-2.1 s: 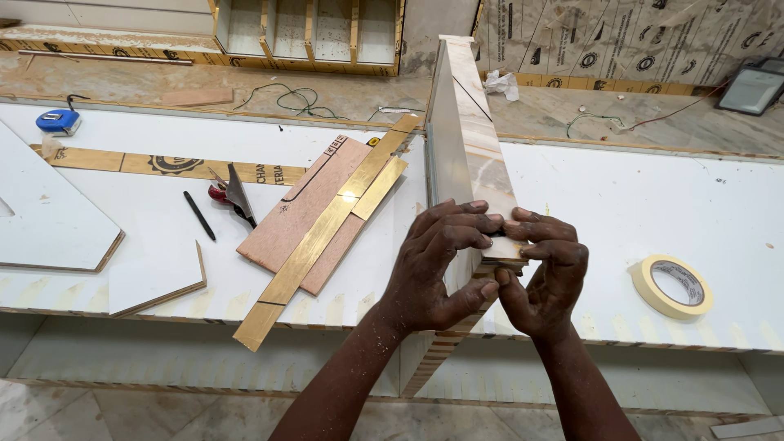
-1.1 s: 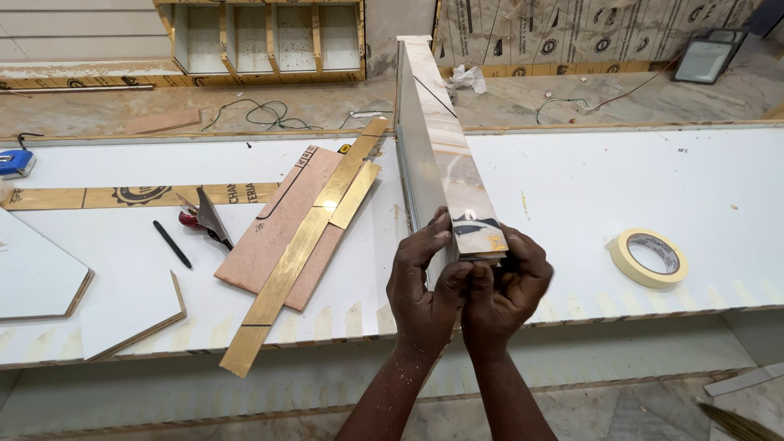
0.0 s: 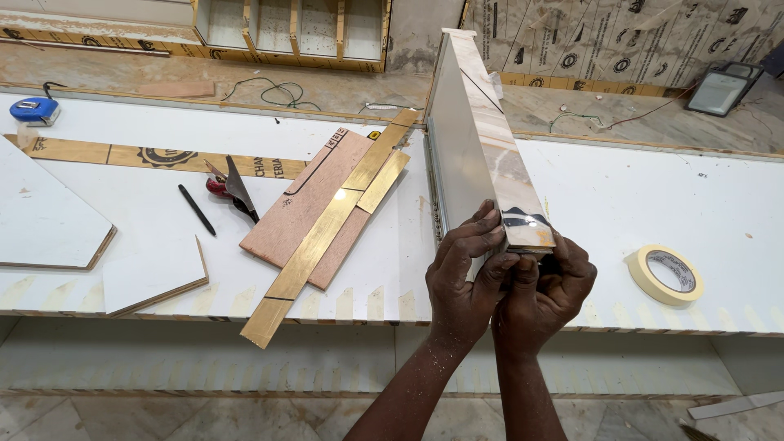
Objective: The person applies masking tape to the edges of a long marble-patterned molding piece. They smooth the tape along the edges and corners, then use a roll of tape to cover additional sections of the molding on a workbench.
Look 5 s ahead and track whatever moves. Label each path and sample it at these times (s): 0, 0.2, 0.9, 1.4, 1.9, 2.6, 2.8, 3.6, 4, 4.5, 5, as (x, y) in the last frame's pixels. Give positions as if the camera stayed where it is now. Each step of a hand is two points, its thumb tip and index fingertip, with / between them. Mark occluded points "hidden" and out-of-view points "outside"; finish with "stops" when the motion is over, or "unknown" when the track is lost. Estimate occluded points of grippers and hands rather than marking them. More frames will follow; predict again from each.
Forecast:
long marble-patterned molding piece: (492, 135) (491, 135) (490, 134) (490, 135) (490, 136) (488, 138) (491, 139) (489, 137) (488, 141) (474, 117) (475, 129)
left hand: (512, 255)/(502, 235) (513, 256)/(501, 235) (511, 256)/(509, 231) (511, 258)/(508, 233) (509, 257)/(506, 235) (504, 254)/(507, 233) (504, 256)/(508, 236) (508, 257)/(510, 239) (505, 268)/(500, 241) (505, 282)/(490, 254) (494, 331)/(492, 298)
right hand: (527, 258)/(552, 247) (526, 257)/(553, 248) (520, 258)/(548, 247) (519, 257)/(545, 246) (519, 258)/(546, 249) (505, 259)/(518, 233) (501, 260)/(517, 236) (503, 259)/(521, 236) (502, 268)/(518, 241) (510, 284)/(518, 251) (513, 333)/(525, 276)

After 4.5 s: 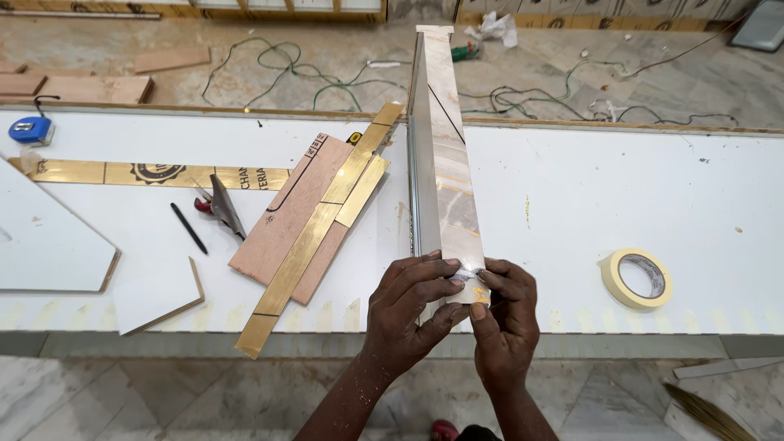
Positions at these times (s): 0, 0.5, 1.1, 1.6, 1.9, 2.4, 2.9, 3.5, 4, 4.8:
long marble-patterned molding piece: (448, 153) (452, 161) (433, 194) (446, 213) (445, 217) (447, 187) (442, 161) (438, 163) stops
left hand: (466, 307)/(455, 284) (453, 350)/(452, 324) (406, 150)/(396, 118) (443, 77)/(438, 75) (444, 83)/(431, 83) (443, 112)/(418, 51) (431, 367)/(433, 310) (442, 376)/(436, 340) stops
right hand: (476, 303)/(486, 273) (472, 348)/(487, 299) (452, 351)/(466, 317) (471, 374)/(482, 359) (474, 374)/(485, 359) (475, 358)/(495, 319) (465, 372)/(466, 306) (457, 372)/(467, 316) stops

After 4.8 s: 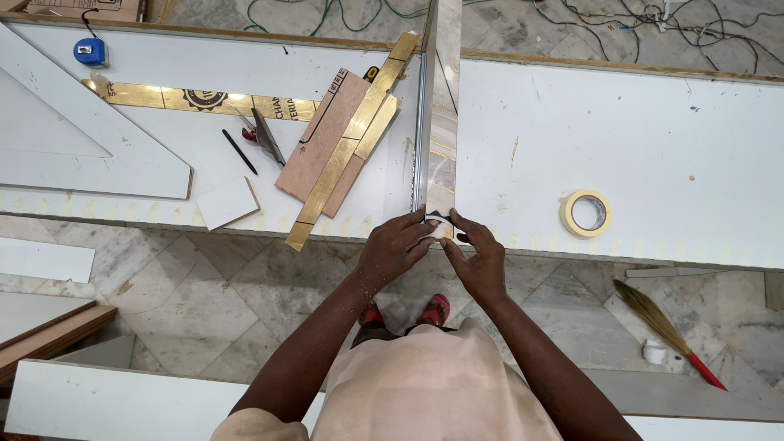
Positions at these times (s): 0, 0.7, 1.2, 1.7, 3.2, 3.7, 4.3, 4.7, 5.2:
long marble-patterned molding piece: (443, 108) (443, 106) (443, 106) (441, 109) (437, 100) (440, 108) (442, 123) stops
left hand: (429, 246)/(432, 227) (431, 244)/(433, 227) (427, 236)/(436, 211) (438, 236)/(436, 214) (436, 231)/(425, 188) (423, 218)/(430, 190) (440, 206)/(435, 185) (432, 206)/(431, 188) (432, 211)/(428, 192)
right hand: (442, 241)/(452, 211) (443, 242)/(452, 212) (443, 240)/(455, 202) (441, 235)/(454, 203) (446, 226)/(456, 196) (456, 219)/(461, 187) (454, 207)/(464, 180) (451, 208)/(459, 182) (450, 212)/(456, 186)

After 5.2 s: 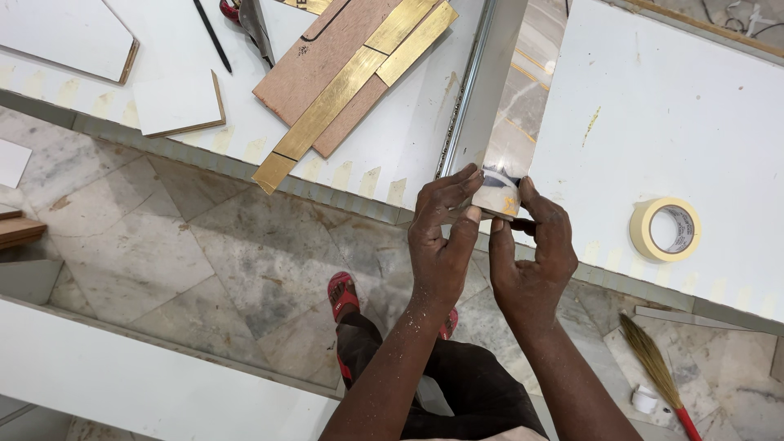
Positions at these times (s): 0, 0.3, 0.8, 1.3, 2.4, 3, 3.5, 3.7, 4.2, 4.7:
roll of cream masking tape: (665, 229) (665, 229) (665, 229) (665, 229) (665, 229) (665, 229) (665, 229) (665, 229) (665, 229) (670, 200)
long marble-patterned molding piece: (527, 76) (527, 81) (525, 80) (532, 87) (528, 81) (535, 69) (540, 51) (544, 51) outside outside
left hand: (476, 212)/(478, 182) (475, 216)/(477, 188) (459, 213)/(472, 187) (479, 221)/(493, 189) (481, 221)/(492, 195) (477, 225)/(487, 189) (476, 220)/(482, 190) (477, 222)/(482, 193) (413, 259)/(395, 282) (617, 254)/(602, 251)
right hand: (502, 220)/(525, 183) (500, 223)/(522, 187) (505, 223)/(521, 191) (510, 216)/(538, 169) (510, 221)/(535, 173) (507, 193)/(539, 153) (495, 191)/(532, 142) (495, 196)/(533, 146) (619, 232)/(618, 247) (666, 221)/(668, 208)

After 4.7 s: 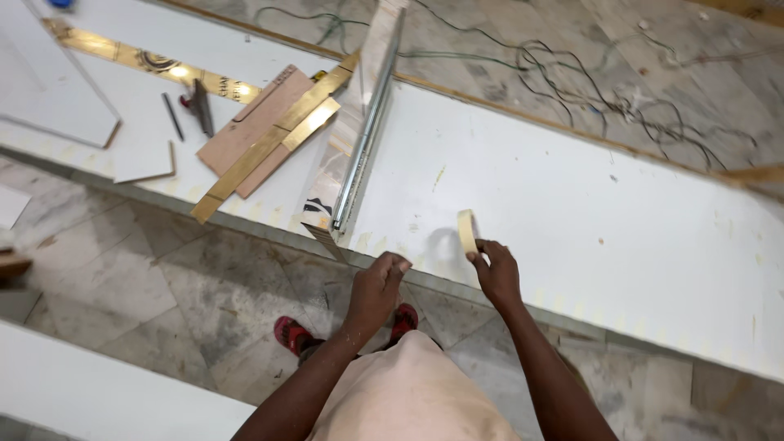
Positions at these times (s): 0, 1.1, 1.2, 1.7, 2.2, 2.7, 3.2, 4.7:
roll of cream masking tape: (468, 234) (357, 261) (349, 250) (374, 234) (373, 230) (372, 229) (367, 227) (360, 227)
left hand: (407, 265)/(405, 265) (329, 244)/(319, 248) (315, 230)/(305, 237) (292, 189)/(284, 196) (294, 188)/(287, 197) (292, 188)/(287, 196) (283, 189)/(281, 197) (280, 189)/(278, 197)
right hand: (467, 249)/(472, 241) (368, 271)/(362, 251) (359, 259)/(356, 238) (358, 218)/(359, 216) (365, 215)/(362, 217) (351, 212)/(362, 219) (344, 211)/(356, 219) (342, 214)/(352, 220)

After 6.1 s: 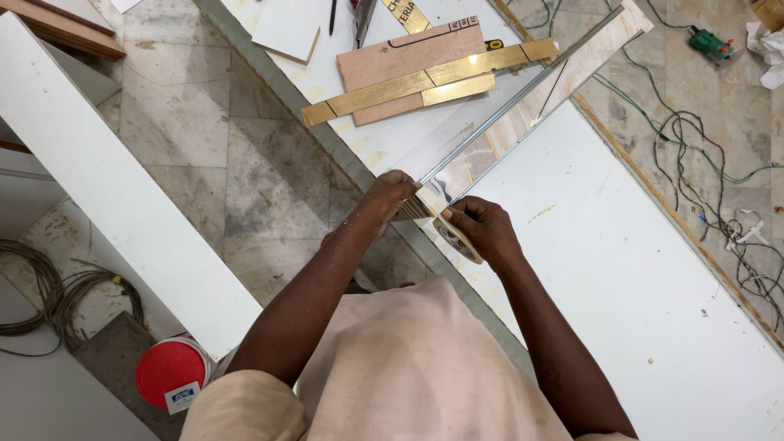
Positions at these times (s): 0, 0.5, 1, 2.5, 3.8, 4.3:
roll of cream masking tape: (458, 239) (459, 239) (463, 243) (449, 259) (444, 240) (409, 244)
long marble-patterned molding piece: (532, 104) (533, 111) (541, 112) (545, 112) (533, 111) (516, 109)
left hand: (419, 185)/(417, 188) (429, 203)/(419, 185) (457, 207)/(427, 184) (456, 213)/(431, 186) (410, 188)/(422, 181) (407, 176)/(423, 182)
right hand: (444, 211)/(447, 221) (447, 211)/(456, 214) (455, 209)/(457, 212) (457, 216)/(449, 223) (460, 205)/(468, 215) (442, 216)/(431, 213)

